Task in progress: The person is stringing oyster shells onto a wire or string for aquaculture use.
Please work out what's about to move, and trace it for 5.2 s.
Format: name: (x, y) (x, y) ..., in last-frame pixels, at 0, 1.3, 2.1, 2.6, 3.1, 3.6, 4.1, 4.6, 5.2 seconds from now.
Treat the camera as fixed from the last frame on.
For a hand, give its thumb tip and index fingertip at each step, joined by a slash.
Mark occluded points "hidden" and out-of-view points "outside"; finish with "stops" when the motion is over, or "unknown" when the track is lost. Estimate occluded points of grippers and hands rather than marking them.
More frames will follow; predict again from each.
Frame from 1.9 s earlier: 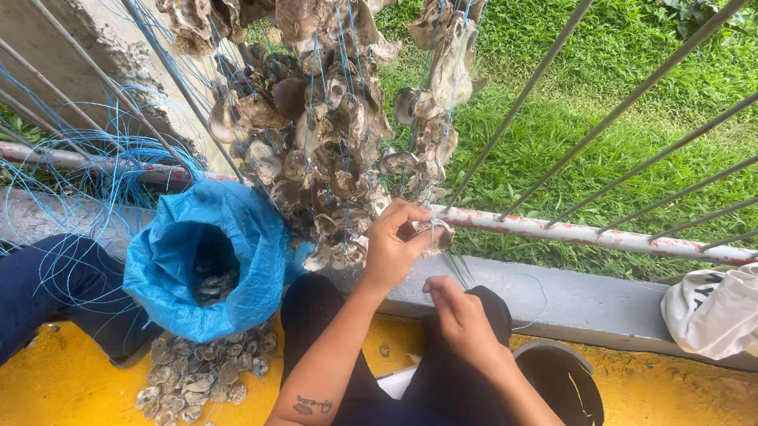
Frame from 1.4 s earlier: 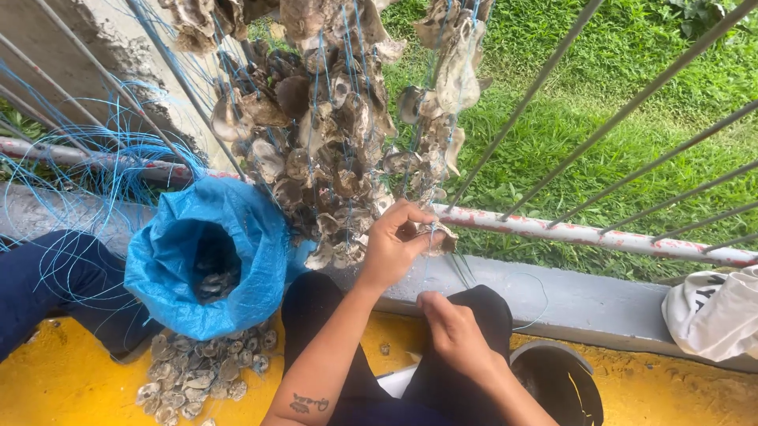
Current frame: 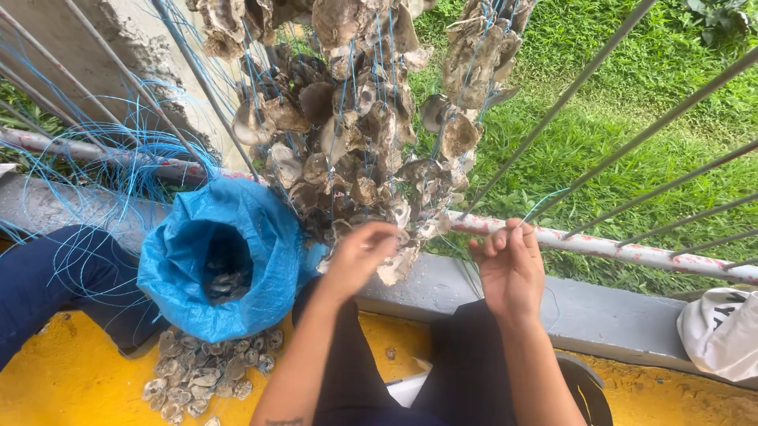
blue nylon string: (497, 233) (474, 256) (468, 260) (470, 261) (475, 267) (485, 270) (489, 261) (475, 245) (483, 230)
small pale oyster shell: hidden hidden hidden hidden (187, 253) (414, 214) (440, 208) (437, 227) (452, 232)
left hand: (395, 245)/(400, 232) (242, 264)/(239, 269) (235, 276)/(230, 277) (226, 267)/(220, 270) (176, 262)/(168, 265) (382, 231)/(388, 226) (414, 221)/(422, 219) (426, 235)/(429, 238) (447, 248)/(446, 235)
right hand: (520, 232)/(511, 225) (489, 246)/(486, 236) (490, 254)/(487, 243) (497, 261)/(494, 255) (506, 255)/(498, 250) (511, 266)/(503, 258) (506, 267)/(497, 261) (462, 245)/(473, 226) (482, 225)/(484, 227)

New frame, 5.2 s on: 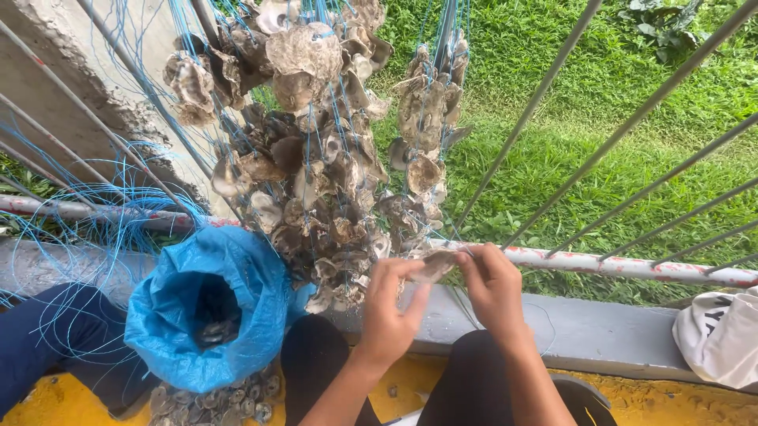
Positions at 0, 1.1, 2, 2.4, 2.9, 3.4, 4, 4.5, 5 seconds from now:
blue nylon string: (462, 260) (456, 278) (440, 267) (441, 276) (448, 292) (448, 288) (446, 287) (442, 291) (449, 290)
small pale oyster shell: (431, 265) (420, 257) (433, 293) (433, 301) (412, 291) (410, 274) (407, 263) (399, 271) (406, 287)
left hand: (426, 283)/(425, 270) (407, 258)/(420, 245) (451, 310)/(445, 281) (450, 311)/(441, 285) (433, 298)/(415, 278) (426, 278)/(414, 255) (423, 266)/(411, 249) (411, 268)/(400, 263) (419, 285)/(408, 278)
right hand: (460, 255)/(463, 257) (465, 279)/(463, 275) (446, 284)/(440, 281) (455, 292)/(449, 288) (469, 290)/(462, 289) (461, 294)/(456, 292) (457, 300)/(451, 299) (452, 302)/(446, 303) (455, 287)/(452, 280)

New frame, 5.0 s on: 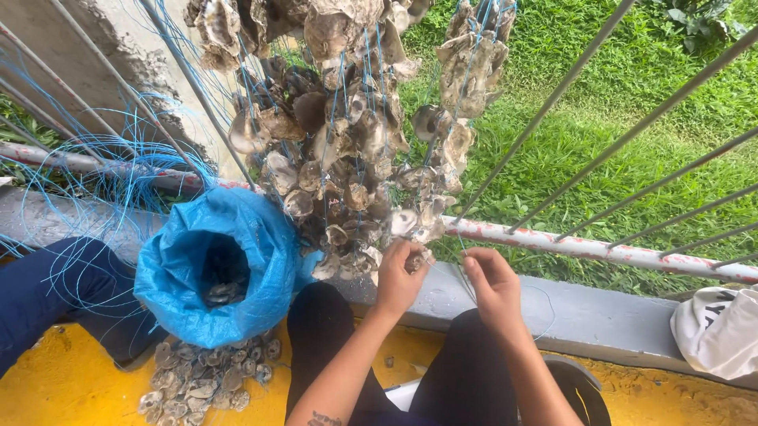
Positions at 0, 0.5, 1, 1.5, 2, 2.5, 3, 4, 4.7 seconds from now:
blue nylon string: (462, 265) (438, 242) (445, 245) (448, 250) (448, 252) (443, 255) (431, 279) (426, 308) (427, 312)
small pale oyster shell: (418, 260) (417, 264) (419, 266) (420, 269) (428, 271) (423, 272) (415, 269) (417, 275) (419, 284)
left hand: (431, 259)/(421, 252) (423, 273)/(423, 256) (438, 268)/(431, 254) (439, 276)/(430, 262) (435, 274)/(434, 263) (431, 270)/(429, 259) (430, 264)/(417, 257) (437, 277)/(427, 269) (434, 286)/(428, 270)
right hand: (469, 262)/(465, 256) (438, 249)/(438, 243) (448, 258)/(444, 248) (444, 261)/(445, 261) (452, 254)/(449, 253) (441, 268)/(442, 267) (437, 305)/(434, 303) (449, 345)/(434, 339) (449, 347)/(436, 335)

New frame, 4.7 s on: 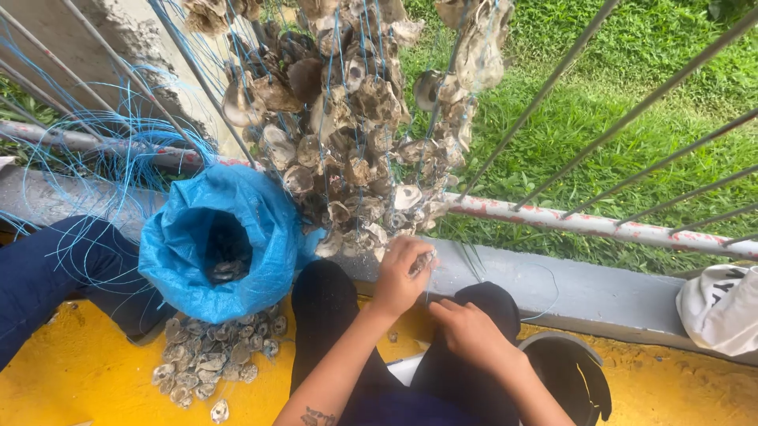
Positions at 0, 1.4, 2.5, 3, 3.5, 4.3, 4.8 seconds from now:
blue nylon string: (429, 291) (437, 241) (455, 239) (449, 242) (459, 248) (457, 254) (464, 258)
small pale oyster shell: (422, 263) hidden (446, 235) stops
left hand: (436, 265)/(430, 250) (417, 261)/(420, 246) (235, 234)/(232, 223) (236, 237)/(231, 226) (230, 235)/(225, 232) (247, 264)/(237, 252) (252, 272)/(233, 255)
right hand: (451, 326)/(438, 314) (455, 256)/(453, 255) (474, 259)/(470, 253) (471, 260)/(467, 255) (480, 268)/(476, 263) (481, 273)/(478, 268) (492, 277)/(488, 270)

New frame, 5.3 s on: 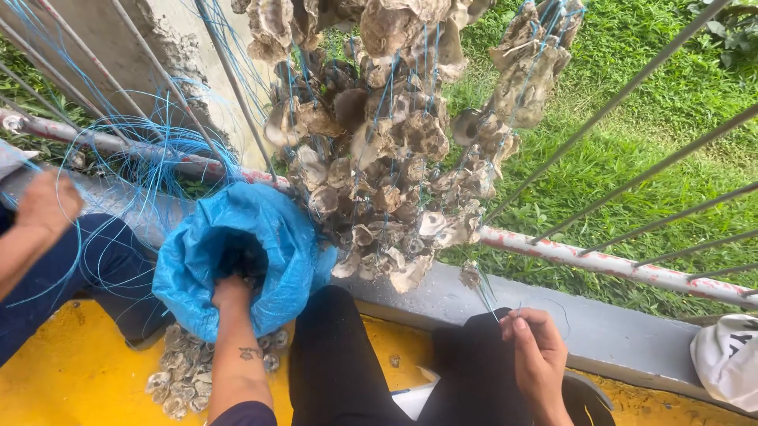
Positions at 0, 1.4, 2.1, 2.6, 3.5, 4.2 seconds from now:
left hand: (254, 278)/(236, 278) (267, 274)/(259, 274) (258, 268)/(244, 258) (264, 260)/(255, 249) (268, 267)/(258, 266) (263, 266)/(256, 267)

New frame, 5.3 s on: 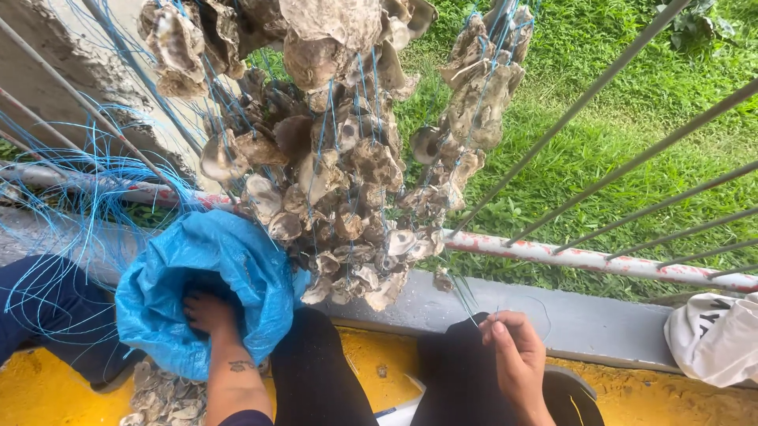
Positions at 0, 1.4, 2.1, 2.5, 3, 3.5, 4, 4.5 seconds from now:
large white oyster shell: hidden (373, 280) (416, 298) (443, 313) (447, 316) (454, 311) (461, 319) (447, 325)
left hand: (219, 292)/(188, 292) (395, 310)/(364, 246) (410, 342)/(409, 267) (429, 347)/(434, 270) (437, 346)/(442, 277) (391, 358)/(394, 332) (456, 327)/(452, 320) (441, 338)/(435, 330)
right hand: (498, 328)/(492, 322) (498, 331)/(494, 325) (493, 314)/(488, 308) (478, 317)/(474, 314) (488, 319)/(470, 298) (475, 324)/(478, 298) (473, 331)/(473, 305) (454, 345)/(458, 342)

